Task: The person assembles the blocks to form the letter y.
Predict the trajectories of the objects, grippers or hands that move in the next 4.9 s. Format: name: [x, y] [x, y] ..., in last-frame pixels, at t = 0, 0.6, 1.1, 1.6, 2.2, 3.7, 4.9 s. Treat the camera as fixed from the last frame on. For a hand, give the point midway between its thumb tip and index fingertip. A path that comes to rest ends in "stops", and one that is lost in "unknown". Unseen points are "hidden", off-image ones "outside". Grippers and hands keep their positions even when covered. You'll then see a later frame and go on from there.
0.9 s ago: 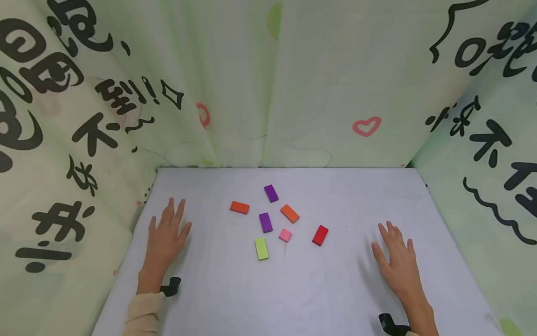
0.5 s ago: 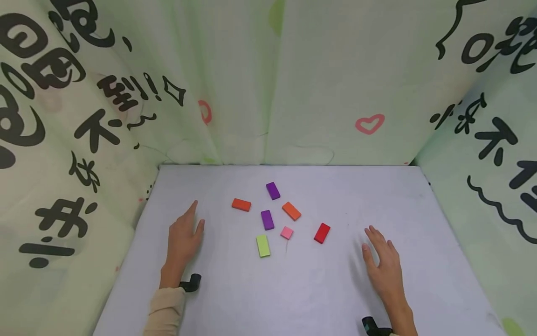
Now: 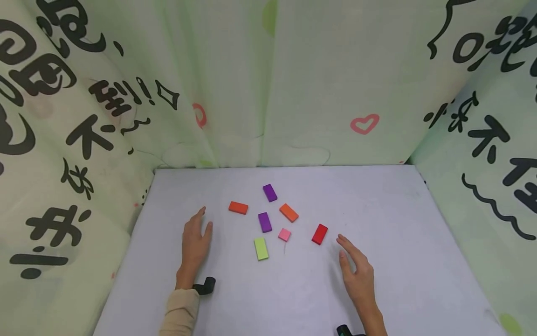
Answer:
lime green rectangular block: [261, 248] [261, 248] [261, 248] [261, 248] [261, 248] [250, 232] [249, 224]
left hand: [217, 214] [227, 207] [235, 203] [246, 201] [250, 202] [247, 208] [248, 210]
right hand: [344, 243] [312, 253] [289, 258] [278, 258] [268, 254] [258, 235] [258, 227]

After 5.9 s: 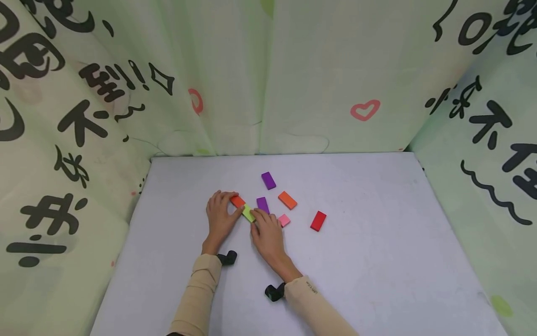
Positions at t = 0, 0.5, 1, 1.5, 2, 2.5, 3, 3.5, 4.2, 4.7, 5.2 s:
right hand: [259, 216] [265, 214] [271, 210] [270, 210] [269, 209] [269, 210] [271, 212] [270, 212] [272, 208] [278, 188] [279, 186]

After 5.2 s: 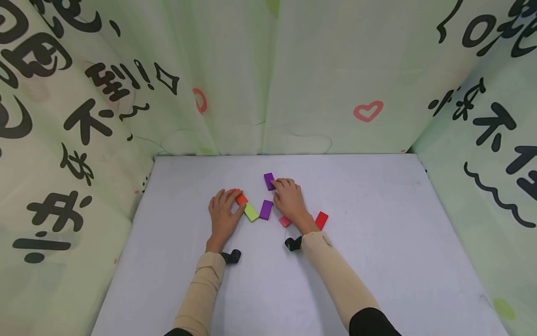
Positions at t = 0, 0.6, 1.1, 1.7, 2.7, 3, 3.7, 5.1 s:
purple rectangular block: [269, 181] [269, 184] [269, 189] stops
right hand: [281, 186] [277, 180] [277, 186] [279, 189] [279, 191] [282, 193] [288, 208] [285, 227]

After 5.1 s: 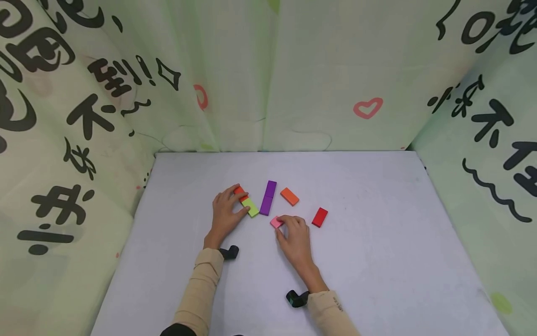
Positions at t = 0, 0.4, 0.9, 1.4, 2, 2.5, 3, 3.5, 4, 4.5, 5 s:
small pink square block: [276, 222] [267, 223] [262, 222] stops
right hand: [285, 223] [277, 224] [272, 222] [271, 219] [270, 220] [269, 220] [276, 209] [277, 199] stops

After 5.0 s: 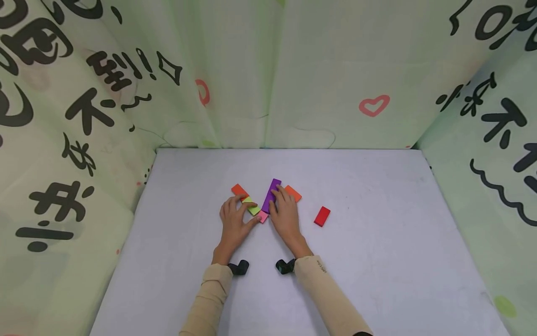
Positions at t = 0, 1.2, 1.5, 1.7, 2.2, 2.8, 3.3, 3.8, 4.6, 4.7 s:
left hand: [266, 211] [266, 211] [266, 211] [266, 211] [263, 208] [256, 199] [256, 199] [262, 203] unknown

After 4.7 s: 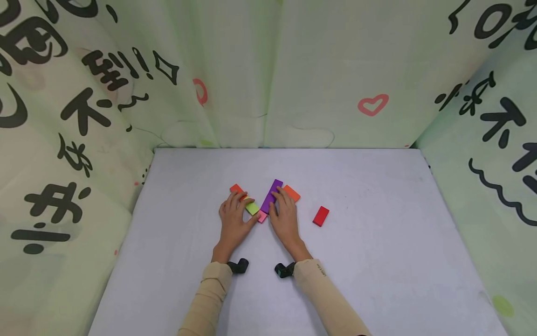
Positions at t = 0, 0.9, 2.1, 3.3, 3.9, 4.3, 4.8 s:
orange rectangular block: [292, 193] [292, 193] [290, 194] [286, 211] [282, 219] [272, 228] [257, 236]
right hand: [279, 196] [279, 196] [295, 200] [292, 217] [288, 224] [280, 229] [265, 238]

